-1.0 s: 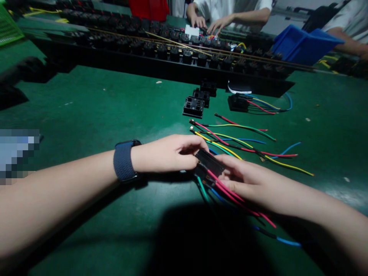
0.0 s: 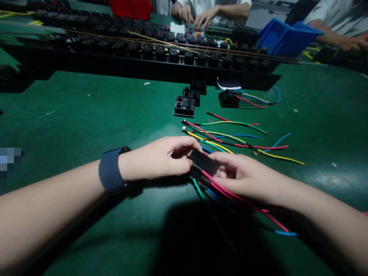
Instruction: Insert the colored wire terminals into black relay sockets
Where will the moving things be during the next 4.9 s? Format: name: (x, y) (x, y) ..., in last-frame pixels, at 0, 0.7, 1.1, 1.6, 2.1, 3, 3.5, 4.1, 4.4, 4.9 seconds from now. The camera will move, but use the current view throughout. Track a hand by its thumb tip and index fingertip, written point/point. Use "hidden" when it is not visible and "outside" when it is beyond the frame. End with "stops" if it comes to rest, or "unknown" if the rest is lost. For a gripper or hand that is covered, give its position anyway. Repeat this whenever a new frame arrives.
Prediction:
left hand: (192, 166)/(202, 160) (194, 169)/(203, 161) (200, 178)/(207, 161) (202, 177)/(205, 164) (198, 177)/(205, 163) (200, 177)/(204, 163) (197, 182)/(204, 163) (206, 181)/(205, 164) (194, 182)/(205, 165) (196, 181)/(207, 164)

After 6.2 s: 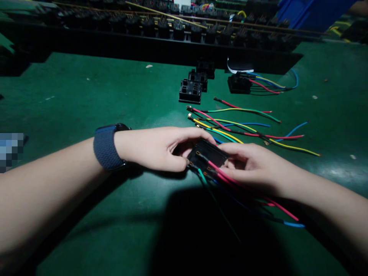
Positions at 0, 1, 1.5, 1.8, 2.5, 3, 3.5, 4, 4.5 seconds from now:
left hand: (185, 167)/(214, 149) (197, 172)/(215, 151) (209, 180)/(218, 148) (211, 178)/(216, 148) (213, 168)/(216, 150) (210, 171)/(216, 152) (205, 164)/(214, 153) (198, 162)/(215, 153) (195, 162)/(214, 154)

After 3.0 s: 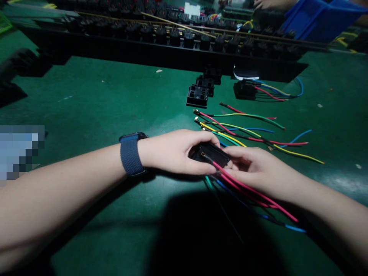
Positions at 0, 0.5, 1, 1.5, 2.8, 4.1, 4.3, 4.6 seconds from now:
left hand: (215, 172)/(221, 155) (211, 165)/(220, 156) (205, 163)/(220, 156) (201, 163)/(220, 157) (190, 171)/(222, 161) (210, 173)/(215, 163) (213, 179)/(217, 164) (213, 180)/(218, 162)

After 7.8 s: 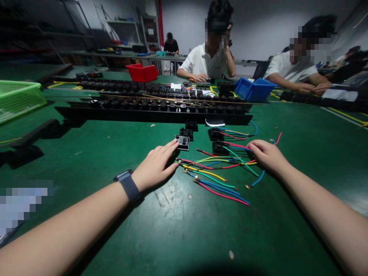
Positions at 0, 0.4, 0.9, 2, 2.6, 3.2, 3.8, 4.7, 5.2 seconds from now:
black relay socket: (183, 143) (182, 143) (174, 151) (189, 194) (189, 211) stops
red wire with brass terminal: (221, 195) (221, 195) (221, 195) (221, 195) (221, 195) (221, 195) (213, 184) (213, 192) (213, 192)
left hand: (178, 164)/(180, 144) (179, 161)/(179, 142) (175, 158)/(174, 150) (183, 197)/(192, 184) (185, 178)/(186, 173) (183, 179)/(183, 182) (186, 179)/(185, 181) (184, 177)/(186, 172) (185, 178)/(186, 173)
right hand: (249, 146)/(246, 150) (249, 146)/(246, 150) (248, 146)/(246, 150) (249, 146)/(247, 149) (254, 141)/(252, 141) (212, 197)/(211, 192) (216, 187)/(216, 185) (217, 188)/(215, 186) (218, 185)/(213, 184)

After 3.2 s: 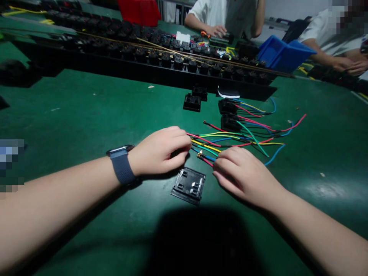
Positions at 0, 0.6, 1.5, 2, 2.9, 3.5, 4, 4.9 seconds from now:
red wire with brass terminal: (212, 166) (220, 161) (220, 169) stops
blue wire with terminal: (209, 158) (209, 158) (209, 158) (216, 157) (217, 159) (222, 155) (222, 160) (226, 157)
left hand: (187, 152)/(186, 156) (189, 153)/(188, 155) (187, 150)/(188, 146) (187, 151)/(189, 146) (190, 148)/(187, 150) (192, 159)/(194, 158) (194, 163)/(194, 161) (190, 149)/(187, 149)
right hand: (216, 174)/(214, 169) (222, 165)/(221, 162) (223, 165)/(221, 163) (224, 163)/(218, 160) (221, 165)/(217, 164) (228, 160)/(224, 156) (226, 167)/(223, 161) (222, 165)/(223, 161)

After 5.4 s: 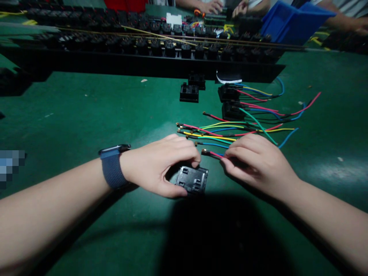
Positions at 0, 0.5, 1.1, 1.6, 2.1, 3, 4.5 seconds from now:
black relay socket: (191, 180) (198, 168) (200, 167) (201, 166) (202, 166) stops
red wire with brass terminal: (224, 159) (222, 166) (222, 172) (218, 172) (217, 172) (218, 169) (219, 169)
left hand: (187, 194)/(195, 170) (193, 186)/(201, 157) (193, 186)/(203, 156) (200, 189)/(203, 156) (201, 188)/(204, 156) (202, 187)/(204, 156) (201, 166)/(206, 154)
right hand: (225, 161)/(226, 160) (227, 170)/(223, 169) (225, 175)/(221, 174) (227, 179)/(217, 176) (231, 177)/(216, 176) (232, 175)/(217, 172) (227, 176)/(219, 175)

